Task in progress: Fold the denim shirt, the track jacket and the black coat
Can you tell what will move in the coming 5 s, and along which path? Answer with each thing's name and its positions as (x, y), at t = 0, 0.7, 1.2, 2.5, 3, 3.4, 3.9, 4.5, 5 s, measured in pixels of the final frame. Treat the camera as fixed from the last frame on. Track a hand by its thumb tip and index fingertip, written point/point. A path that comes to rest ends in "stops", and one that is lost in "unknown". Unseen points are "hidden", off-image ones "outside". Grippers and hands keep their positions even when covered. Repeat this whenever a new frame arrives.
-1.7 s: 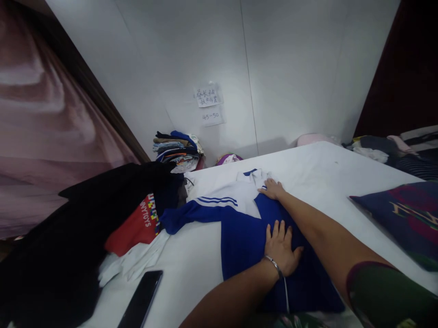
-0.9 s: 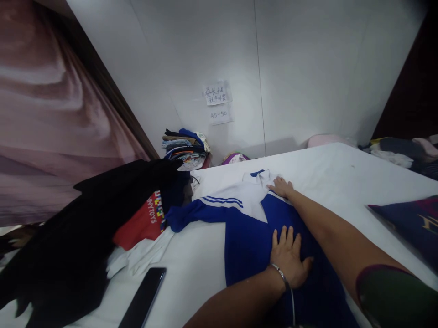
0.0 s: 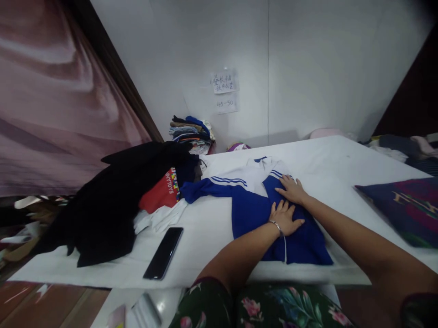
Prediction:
left hand: (305, 220)/(295, 204) (299, 221)/(293, 208) (297, 236)/(292, 219) (189, 198)/(185, 184) (192, 183)/(191, 183) (195, 176)/(190, 178) (180, 190)/(176, 185) (189, 167)/(189, 174) (220, 165)/(221, 164)
right hand: (276, 189)/(278, 180) (294, 216)/(294, 204) (296, 235)/(294, 216) (293, 243)/(288, 221) (291, 242)/(287, 221) (291, 241)/(287, 221) (291, 242)/(288, 221) (290, 240)/(287, 220) (260, 202)/(256, 186)

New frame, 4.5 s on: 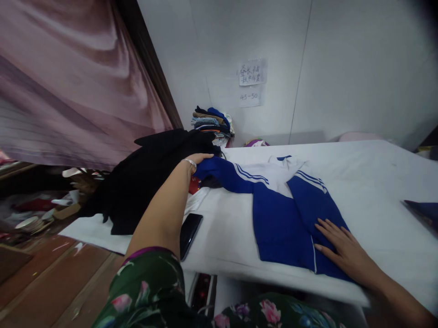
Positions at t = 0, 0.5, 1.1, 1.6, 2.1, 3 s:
blue and white track jacket: (289, 211) (290, 215) (292, 217) (294, 211) (304, 213) (315, 213)
left hand: (214, 156)/(213, 163) (248, 157)/(250, 156) (261, 160)/(260, 159) (262, 211)/(256, 203) (283, 211)/(278, 197) (306, 217)/(306, 204)
right hand: (316, 247)/(313, 225) (294, 201)/(288, 183) (278, 157)/(274, 157) (290, 131)/(284, 133) (322, 112)/(315, 114) (369, 107)/(368, 106)

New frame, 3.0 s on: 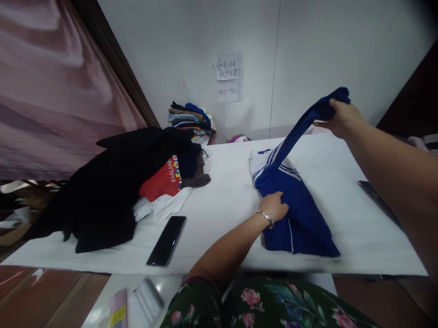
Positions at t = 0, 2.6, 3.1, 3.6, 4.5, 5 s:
blue and white track jacket: (291, 200) (288, 196) (286, 208) (285, 207) (291, 204) (292, 204)
right hand: (328, 102)/(328, 101) (289, 238)/(274, 217) (292, 179)/(289, 172) (294, 183)/(290, 180) (301, 197)/(301, 187) (304, 205)/(313, 191)

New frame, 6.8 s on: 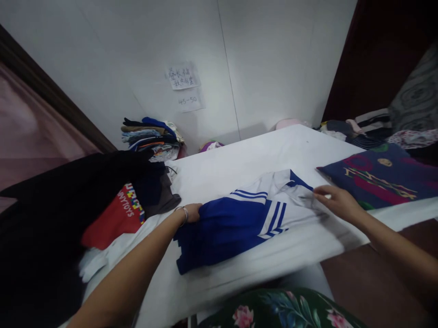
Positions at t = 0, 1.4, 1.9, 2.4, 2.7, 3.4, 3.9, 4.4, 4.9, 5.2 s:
left hand: (195, 220)/(205, 212) (202, 227)/(201, 227) (201, 225)/(201, 223) (195, 210)/(195, 220) (199, 220)/(197, 222) (219, 223)/(215, 210) stops
right hand: (311, 195)/(311, 195) (274, 180)/(260, 171) (276, 180)/(271, 180) (269, 178)/(269, 180) (268, 176)/(273, 178) (267, 177)/(266, 176) (254, 192)/(251, 182) (261, 192)/(259, 184) (270, 198)/(268, 191) (280, 203)/(280, 194)

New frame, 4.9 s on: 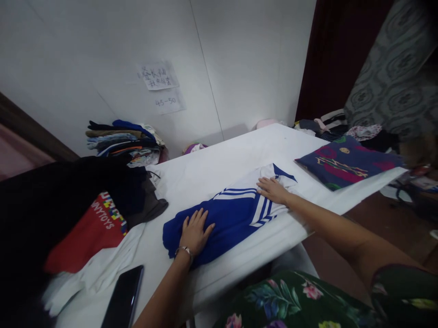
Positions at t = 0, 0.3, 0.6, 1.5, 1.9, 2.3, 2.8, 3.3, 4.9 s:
left hand: (213, 224)/(208, 211) (212, 224)/(208, 211) (212, 224)/(207, 211) (212, 223)/(208, 212) (211, 224)/(207, 212) (211, 223)/(207, 212) (211, 223)/(207, 212) (211, 223)/(208, 212) (263, 163)/(262, 163)
right hand: (258, 191)/(256, 185) (268, 194)/(267, 187) (277, 192)/(273, 186) (288, 179)/(282, 173) (277, 175)/(273, 173) (283, 176)/(277, 178) (272, 182)/(267, 178) (290, 172)/(287, 171) (285, 175)/(282, 166)

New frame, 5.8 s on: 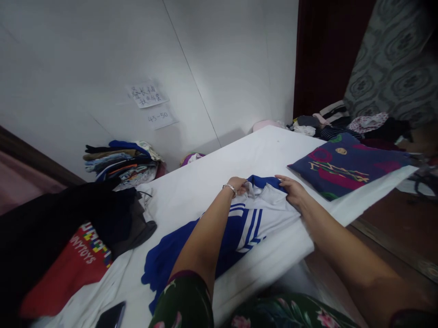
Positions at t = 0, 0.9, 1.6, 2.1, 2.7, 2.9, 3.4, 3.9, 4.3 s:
blue and white track jacket: (229, 231) (220, 231) (221, 227) (221, 228) (221, 226) (220, 225) (223, 226) (224, 226) (228, 226)

